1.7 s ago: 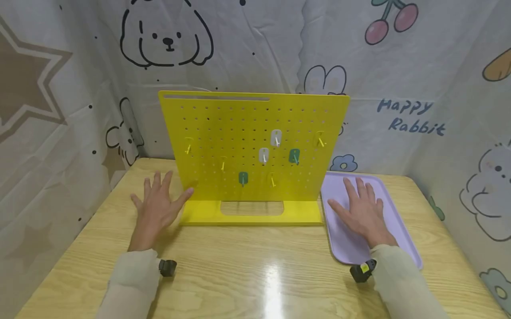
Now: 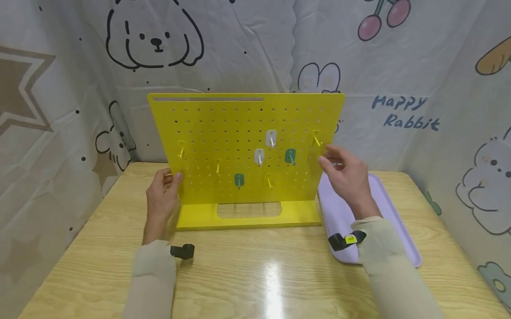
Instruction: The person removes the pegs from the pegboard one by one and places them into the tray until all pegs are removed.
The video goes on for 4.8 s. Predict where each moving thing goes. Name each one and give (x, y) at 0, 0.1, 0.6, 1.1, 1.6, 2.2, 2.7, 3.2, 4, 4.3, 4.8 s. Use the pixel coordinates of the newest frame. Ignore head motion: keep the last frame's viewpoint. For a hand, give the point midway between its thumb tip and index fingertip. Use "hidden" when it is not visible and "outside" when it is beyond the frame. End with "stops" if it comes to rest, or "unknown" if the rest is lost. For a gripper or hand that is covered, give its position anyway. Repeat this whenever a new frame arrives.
yellow peg hook: (316, 139) (316, 139) (315, 139) (316, 139) (323, 134) (347, 147) (342, 165) (338, 176) (334, 184) stops
right hand: (320, 152) (320, 150) (315, 145) (315, 145) (321, 142) (345, 154) (341, 170) (338, 180) (340, 178) (343, 171) (331, 166)

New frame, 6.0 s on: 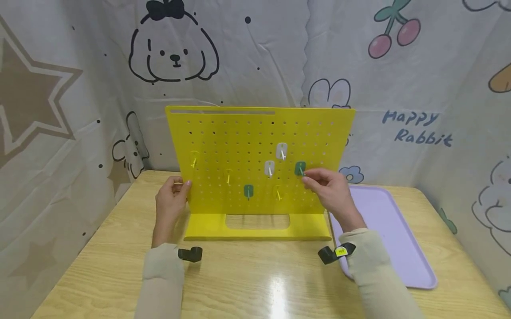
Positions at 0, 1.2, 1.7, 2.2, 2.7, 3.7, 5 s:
green peg hook: (300, 168) (302, 165) (319, 168) (344, 175) (352, 181) (353, 197) (351, 199)
right hand: (301, 176) (303, 175) (320, 177) (344, 182) (353, 186) (351, 200) (344, 183)

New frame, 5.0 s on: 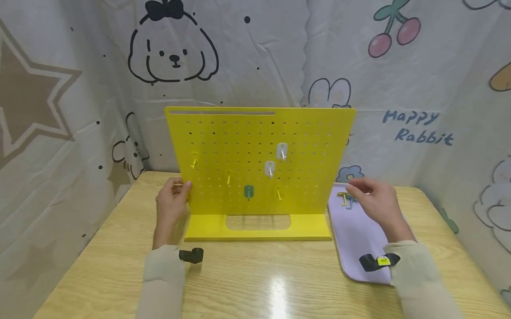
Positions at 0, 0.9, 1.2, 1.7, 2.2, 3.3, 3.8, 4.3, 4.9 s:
white peg hook: (282, 152) (282, 152) (282, 152) (282, 152) (282, 151) (330, 162) (352, 174) (356, 184) (359, 200)
right hand: (344, 183) (311, 167) (297, 165) (281, 160) (281, 160) (330, 173) (351, 180) (355, 189) (358, 203)

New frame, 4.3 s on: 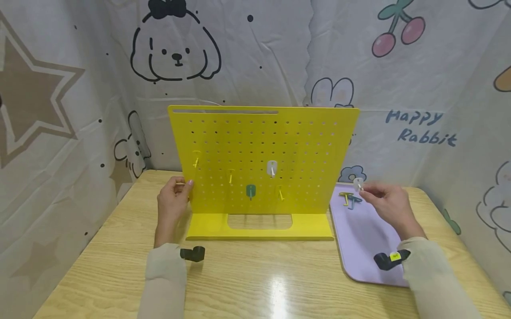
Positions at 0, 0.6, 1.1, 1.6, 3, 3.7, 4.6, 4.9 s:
white peg hook: (359, 184) (361, 200) (358, 201) (360, 206) stops
right hand: (357, 190) (360, 203) (355, 205) (357, 194) (317, 178) (284, 178) (271, 177) (271, 177)

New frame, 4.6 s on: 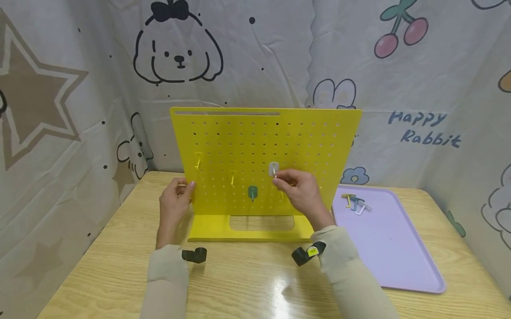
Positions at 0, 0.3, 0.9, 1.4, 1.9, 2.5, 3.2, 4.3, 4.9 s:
white peg hook: (274, 169) (274, 169) (291, 169) (319, 175) (347, 183) (355, 192) (352, 200) hidden hidden
right hand: (272, 178) (273, 178) (289, 179) (316, 185) (342, 192) (352, 197) (350, 204) (338, 196) (311, 200)

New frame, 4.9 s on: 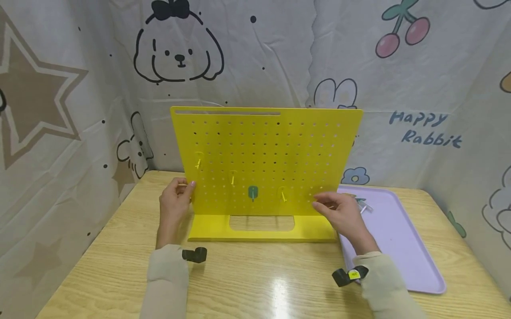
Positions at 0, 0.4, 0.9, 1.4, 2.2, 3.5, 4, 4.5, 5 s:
yellow peg hook: (283, 195) (283, 195) (283, 195) (283, 194) (294, 190) (356, 189) (362, 197) (360, 200) (357, 202)
right hand: (311, 200) (295, 202) (283, 203) (281, 202) (294, 199) (353, 198) (358, 203) (357, 207) (355, 205)

